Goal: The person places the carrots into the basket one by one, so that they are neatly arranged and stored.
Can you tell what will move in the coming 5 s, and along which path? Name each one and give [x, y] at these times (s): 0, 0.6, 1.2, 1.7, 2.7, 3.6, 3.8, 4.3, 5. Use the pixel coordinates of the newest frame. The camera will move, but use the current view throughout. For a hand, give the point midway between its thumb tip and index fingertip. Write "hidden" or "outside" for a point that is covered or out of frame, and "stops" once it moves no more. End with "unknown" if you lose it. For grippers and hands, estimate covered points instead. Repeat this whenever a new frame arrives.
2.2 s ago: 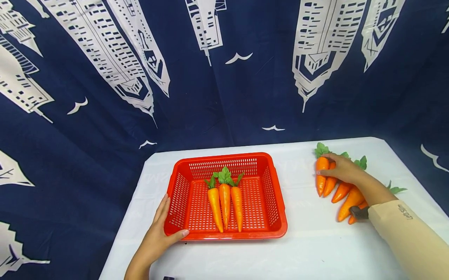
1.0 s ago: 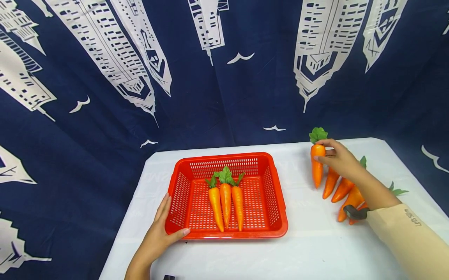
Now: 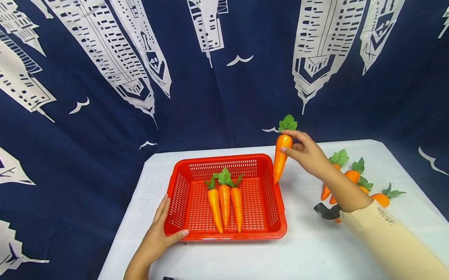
orange toy carrot: [281, 154] [253, 160] [233, 170] [229, 184] [230, 207] stops
right hand: [286, 140] [256, 146] [237, 156] [232, 173] [231, 193] [235, 168] [244, 161] [277, 154] [315, 158]

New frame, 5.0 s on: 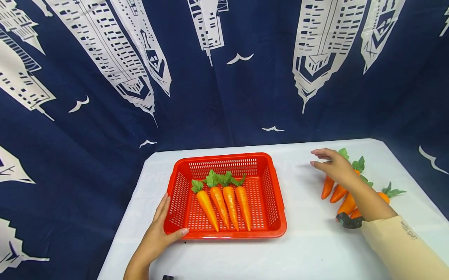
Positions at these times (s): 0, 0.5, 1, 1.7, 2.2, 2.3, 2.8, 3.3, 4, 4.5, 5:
orange toy carrot: [328, 184] [328, 184] [329, 177] [329, 177] [330, 174] [331, 173] [319, 168] [300, 162] [262, 158] [234, 166] [222, 179]
right hand: [315, 157] [331, 163] [337, 166] [335, 167] [334, 163] [334, 162] [321, 155] [302, 149] [267, 146] [237, 155] [224, 168]

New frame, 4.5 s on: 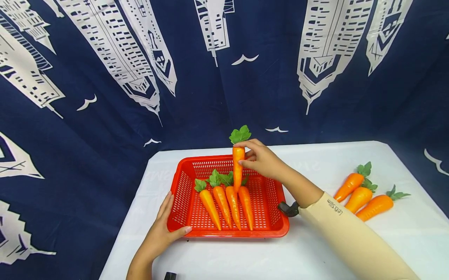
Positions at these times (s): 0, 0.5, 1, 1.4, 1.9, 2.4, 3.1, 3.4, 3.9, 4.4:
orange toy carrot: [238, 166] [226, 178] [226, 192] [222, 199] [225, 203] stops
right hand: [241, 155] [228, 168] [226, 183] [225, 188] [224, 191] [228, 182] [254, 156] [276, 152] [317, 152] [351, 162]

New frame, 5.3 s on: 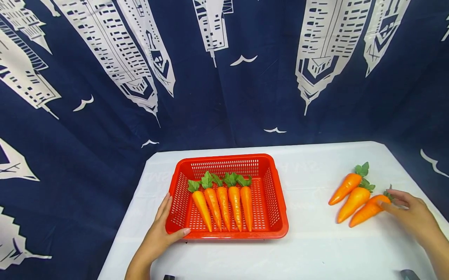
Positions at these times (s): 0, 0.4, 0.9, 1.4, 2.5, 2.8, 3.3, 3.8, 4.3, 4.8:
orange toy carrot: [371, 208] [372, 210] [375, 208] [369, 195] [309, 164] [290, 159] [261, 155] [236, 170] [229, 189] [231, 201]
right hand: [390, 195] [385, 197] [389, 194] [381, 180] [316, 147] [296, 144] [265, 142] [240, 156] [231, 178] [232, 189]

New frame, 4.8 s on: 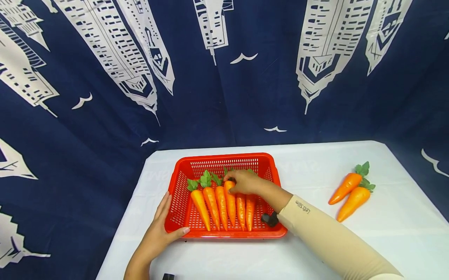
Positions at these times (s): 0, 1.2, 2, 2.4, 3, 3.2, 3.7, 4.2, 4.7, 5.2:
yellow-orange toy carrot: [354, 201] [354, 201] [354, 201] [354, 201] [354, 201] [354, 201] [354, 201] [350, 204] [358, 200] [345, 188]
right hand: [231, 188] [241, 164] [295, 152] [327, 160] [367, 178] [377, 185] [370, 190] [363, 189] [372, 186] [356, 172]

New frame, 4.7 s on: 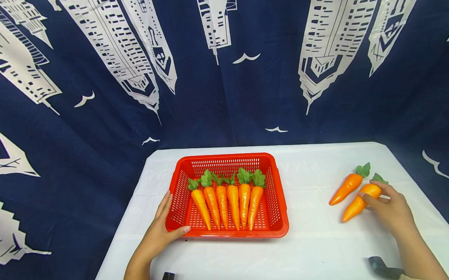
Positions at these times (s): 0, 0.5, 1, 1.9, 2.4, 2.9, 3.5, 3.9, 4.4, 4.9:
yellow-orange toy carrot: [361, 200] [349, 188] [322, 180] [263, 167] [230, 170] [220, 188] [217, 202] stops
right hand: [373, 187] [357, 173] [327, 162] [268, 151] [234, 156] [221, 174] [218, 188] [223, 181] [237, 164] [264, 145]

